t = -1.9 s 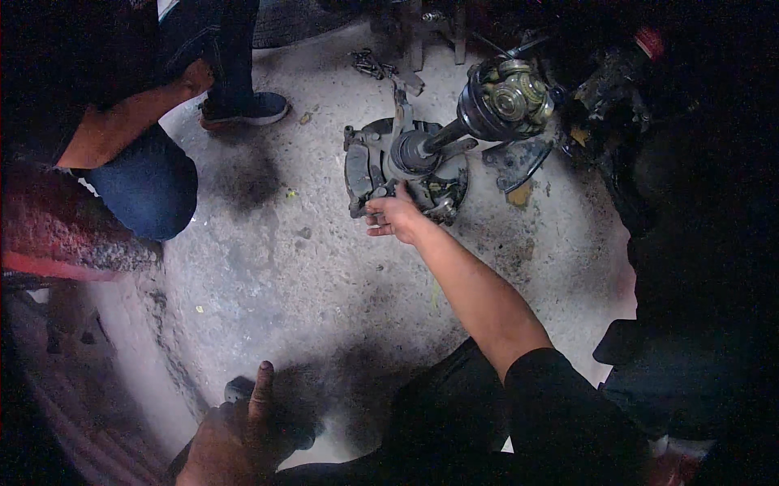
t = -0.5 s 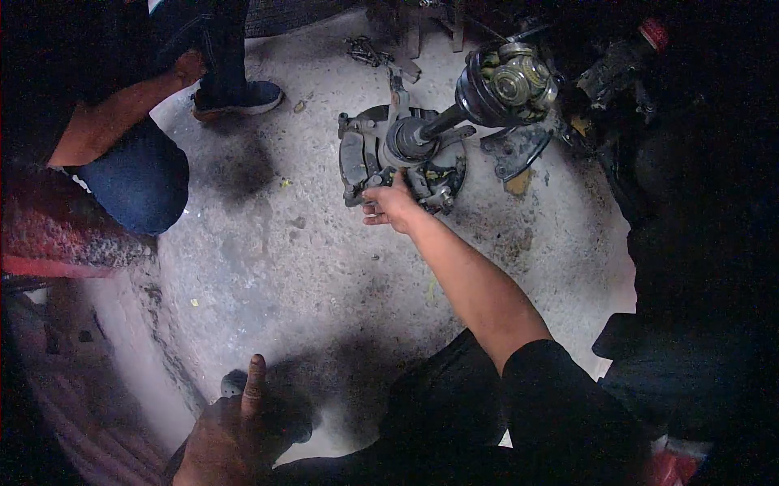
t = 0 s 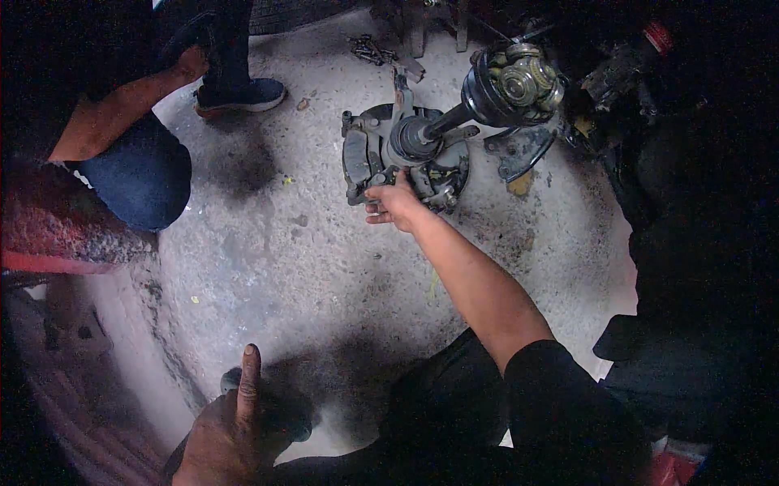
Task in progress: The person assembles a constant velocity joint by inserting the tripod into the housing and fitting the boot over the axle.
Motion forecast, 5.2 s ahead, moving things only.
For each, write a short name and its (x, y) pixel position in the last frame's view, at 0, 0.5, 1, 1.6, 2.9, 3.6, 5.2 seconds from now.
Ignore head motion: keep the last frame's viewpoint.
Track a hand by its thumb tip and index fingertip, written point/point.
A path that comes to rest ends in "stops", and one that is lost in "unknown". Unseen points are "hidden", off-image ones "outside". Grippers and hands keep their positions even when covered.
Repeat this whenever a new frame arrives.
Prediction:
CV axle with steering knuckle and brake disc assembly: (417, 136) (417, 136) (417, 136) (417, 136) (417, 136) (417, 136) (396, 133)
left hand: (279, 425)/(252, 358) (282, 428)/(252, 359) (284, 434)/(252, 361) (289, 435)/(257, 363) (286, 441)/(255, 369) (283, 449)/(251, 378) (352, 262)/(352, 254)
right hand: (368, 194)/(404, 170) (365, 195)/(400, 170) (366, 191)/(400, 168) (369, 188)/(405, 170) (370, 191)/(396, 169) (371, 190)/(396, 168) (506, 63)/(544, 8)

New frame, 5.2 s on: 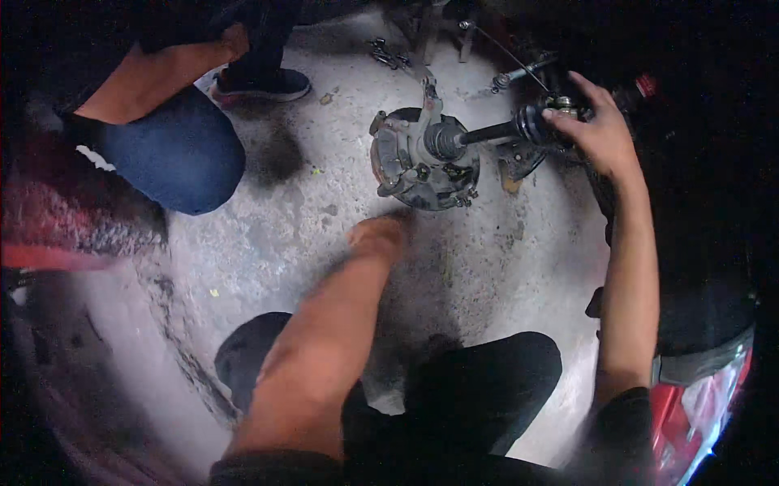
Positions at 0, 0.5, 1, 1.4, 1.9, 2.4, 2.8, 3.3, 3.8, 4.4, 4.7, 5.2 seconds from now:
CV axle with steering knuckle and brake disc assembly: (448, 141) (451, 146) (457, 143) (458, 156) (466, 174) (465, 176) (466, 176) (454, 145) (469, 160) (478, 213) (489, 219) (500, 223)
left hand: (393, 248)/(390, 242) (414, 206)/(398, 200) (410, 144)/(385, 133) (445, 96)/(419, 87) (454, 116)/(438, 106) (450, 113)/(433, 105) (441, 111)/(425, 106) (395, 108)/(386, 117) (422, 124)/(402, 120) (525, 224)/(519, 206) (544, 244)/(542, 233) (557, 255)/(557, 245)
right hand: (555, 113)/(581, 76) (554, 161)/(576, 138) (550, 205)/(569, 187) (543, 232)/(565, 209) (547, 280)/(559, 273) (574, 250)/(584, 240) (588, 211)/(593, 198) (573, 170)/(580, 154) (556, 266)/(566, 261) (554, 283)/(547, 281) (559, 292)/(551, 289) (587, 274)/(578, 269)

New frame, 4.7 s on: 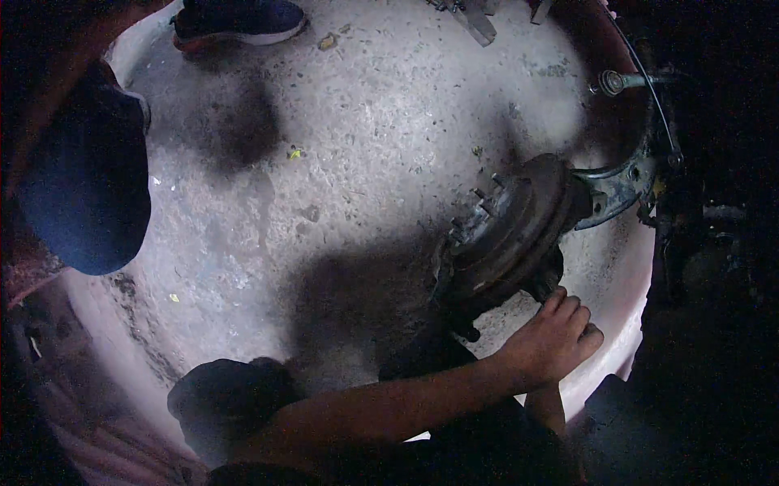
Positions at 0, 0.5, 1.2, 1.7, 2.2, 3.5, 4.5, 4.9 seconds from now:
CV axle with steering knuckle and brake disc assembly: (521, 241) (532, 250) (525, 253) (536, 256) (550, 271) stops
left hand: (580, 351)/(585, 335) (588, 353)/(594, 339) (574, 370)/(592, 327) (403, 232)/(405, 216) (294, 234)/(292, 196) stops
right hand: (570, 338)/(563, 330) (608, 352)/(601, 337) (607, 300)/(603, 287) (595, 309)/(602, 292) (606, 328)/(613, 314) stops

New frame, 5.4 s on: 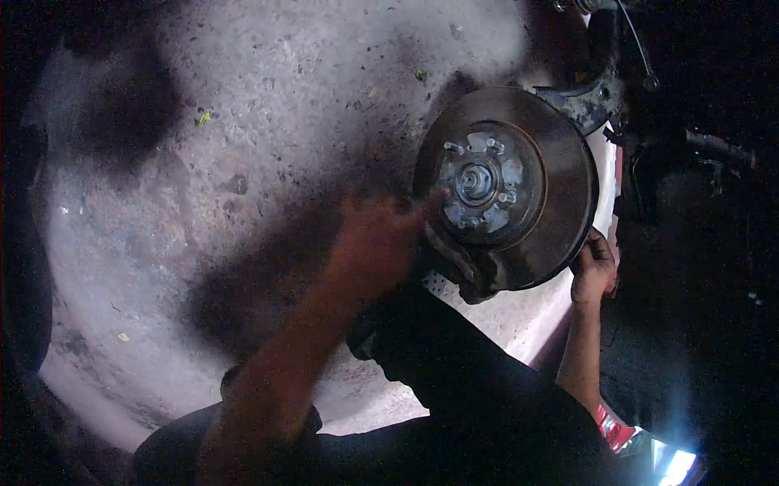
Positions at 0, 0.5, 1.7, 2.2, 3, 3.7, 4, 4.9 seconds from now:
CV axle with steering knuckle and brake disc assembly: (509, 191) (499, 186) (536, 190) (443, 122) (377, 110) (376, 107) (383, 109) (376, 111)
left hand: (393, 234)/(422, 188) (412, 272)/(440, 219) (286, 389)/(317, 320) (262, 404)/(273, 343) (252, 370)/(264, 306) (271, 286)/(262, 193) (294, 192)/(269, 92) (237, 210)/(247, 134)
right hand: (581, 239)/(580, 224) (579, 234)/(579, 222) (525, 220)/(562, 171) (255, 140)/(244, 104) (239, 163)/(228, 134) (271, 187)/(243, 136) (309, 212)/(295, 164) (497, 248)/(502, 246)

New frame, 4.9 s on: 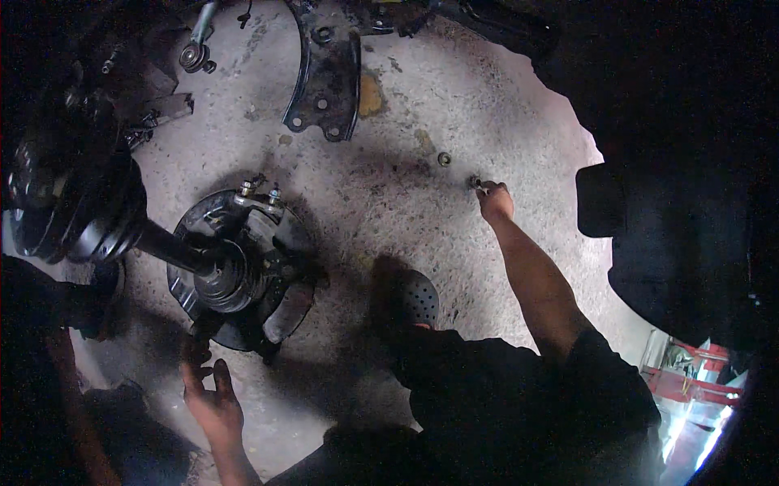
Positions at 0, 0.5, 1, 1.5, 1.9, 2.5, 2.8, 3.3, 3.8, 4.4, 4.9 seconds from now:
small metal nut: (475, 182) (478, 180) hidden hidden hidden (317, 223) (297, 240) (272, 259) (268, 265) stops
small metal nut: (444, 159) (444, 159) (440, 160) (410, 173) (382, 185) (322, 213) (298, 230) (271, 252) (263, 260) stops
left hand: (215, 368)/(191, 343) (216, 356)/(192, 334) (217, 371)/(201, 353) (227, 369)/(194, 341) (226, 371)/(192, 345) (232, 379)/(194, 349) (230, 409)/(190, 383) (237, 428)/(197, 405) (239, 440)/(197, 418) (350, 438)/(336, 416) (345, 439)/(324, 417)
right hand: (478, 193)/(483, 186) (471, 184)/(478, 180) (440, 165)/(447, 158) (437, 160)/(449, 156) (435, 159)/(453, 151) (321, 231)/(326, 203) (300, 246)/(304, 218) (278, 263)/(277, 235) (286, 264)/(275, 222) (325, 284)/(299, 260) (330, 266)/(322, 236)

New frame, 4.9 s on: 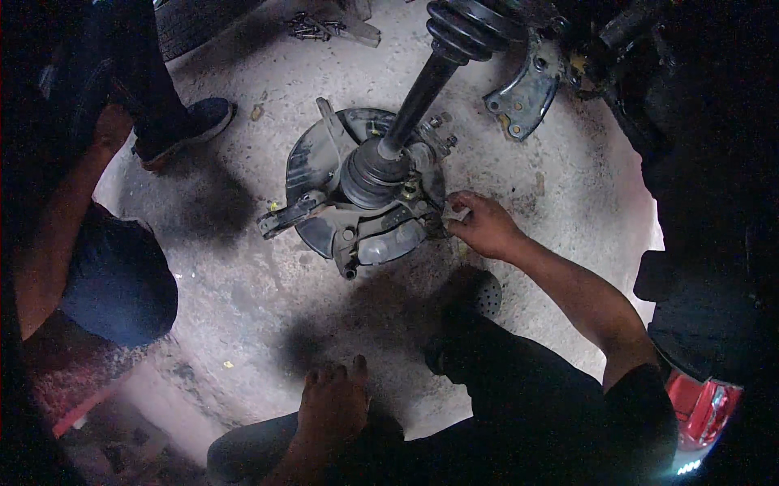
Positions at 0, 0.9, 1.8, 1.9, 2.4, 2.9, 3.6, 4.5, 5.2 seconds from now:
left hand: (366, 393)/(361, 360) (358, 390)/(350, 355) (314, 334)/(296, 291) (286, 302)/(257, 255) (292, 241)/(266, 204) (295, 252)/(265, 202) (298, 259)/(265, 203) (299, 246)/(268, 195) (329, 190)/(297, 184)
right hand: (449, 227)/(453, 201) (411, 131)/(433, 118) (406, 120)/(420, 127) (408, 121)/(417, 128) (412, 115)/(419, 123) (416, 115)/(428, 127) (411, 116)/(418, 126) (423, 118)/(433, 129) (424, 127)/(437, 137)

